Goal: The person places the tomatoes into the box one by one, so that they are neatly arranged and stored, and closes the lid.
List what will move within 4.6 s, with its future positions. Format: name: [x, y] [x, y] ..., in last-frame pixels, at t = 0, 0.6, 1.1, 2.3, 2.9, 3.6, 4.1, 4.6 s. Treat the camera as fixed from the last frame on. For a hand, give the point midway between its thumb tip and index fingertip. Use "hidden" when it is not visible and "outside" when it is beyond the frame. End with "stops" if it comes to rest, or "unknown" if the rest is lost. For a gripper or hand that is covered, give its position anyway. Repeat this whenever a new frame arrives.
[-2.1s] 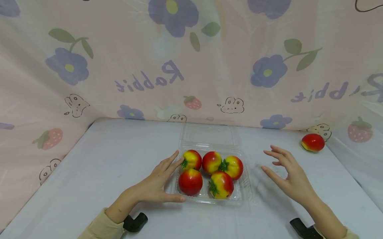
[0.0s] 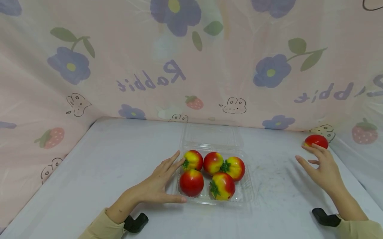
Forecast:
right hand: [303, 153] [309, 151] [315, 151] [321, 143] [319, 141] [314, 141] [315, 142] [311, 141]

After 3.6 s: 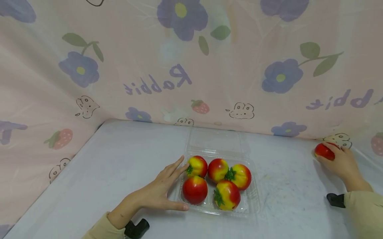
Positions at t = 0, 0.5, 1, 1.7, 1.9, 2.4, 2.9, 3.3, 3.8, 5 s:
red and yellow tomato: [326, 152] [325, 152] [323, 152] [318, 153] [316, 154] [309, 156] [304, 157] [298, 157] [293, 156] [282, 159]
right hand: [328, 151] [328, 151] [324, 150] [316, 154] [316, 156] [311, 160] [306, 162] [301, 162] [295, 162] [284, 168]

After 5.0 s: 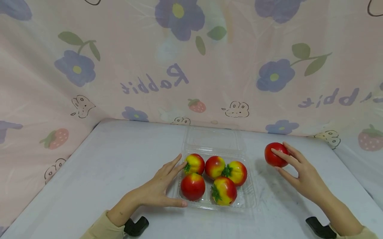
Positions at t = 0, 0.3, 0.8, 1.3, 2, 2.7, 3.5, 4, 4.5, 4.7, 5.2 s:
red and yellow tomato: [276, 155] [275, 157] [270, 160] [266, 163] [259, 175] [253, 183] [241, 191] stops
right hand: [279, 163] [277, 166] [273, 170] [269, 174] [261, 185] [253, 193] [240, 196] [237, 196] [236, 198] [236, 199] [245, 188]

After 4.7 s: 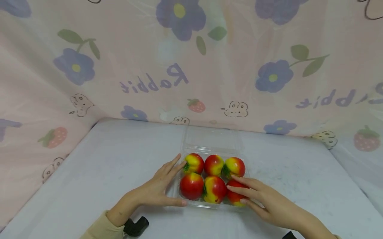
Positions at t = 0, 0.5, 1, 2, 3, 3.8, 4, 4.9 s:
right hand: [235, 198] [243, 187] [247, 171] [245, 152] [245, 139] [245, 141] [245, 140] [247, 134]

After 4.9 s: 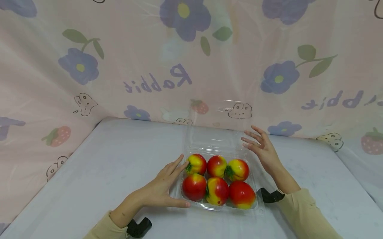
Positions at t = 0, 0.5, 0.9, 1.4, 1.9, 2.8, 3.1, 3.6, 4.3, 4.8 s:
clear plastic box with hinged lid: [218, 169] [218, 168] [218, 168] [220, 168] [221, 170] [222, 173] [223, 174] [223, 175] [223, 177] [224, 178]
left hand: [191, 183] [192, 183] [192, 183] [193, 182] [193, 182] [193, 183] [189, 177] [186, 162] [183, 148] [187, 147]
right hand: [251, 135] [253, 134] [253, 134] [256, 133] [260, 133] [269, 138] [273, 141] [274, 144] [271, 146] [270, 150]

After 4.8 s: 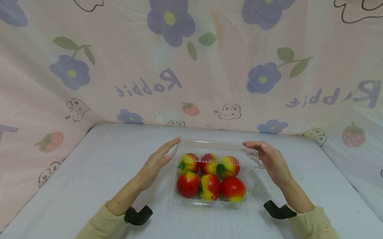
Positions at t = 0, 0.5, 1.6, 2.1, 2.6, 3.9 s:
left hand: [178, 147] [181, 155] [182, 175] [181, 181] [179, 180] unknown
right hand: [257, 146] [253, 154] [247, 176] [247, 183] [248, 186] unknown

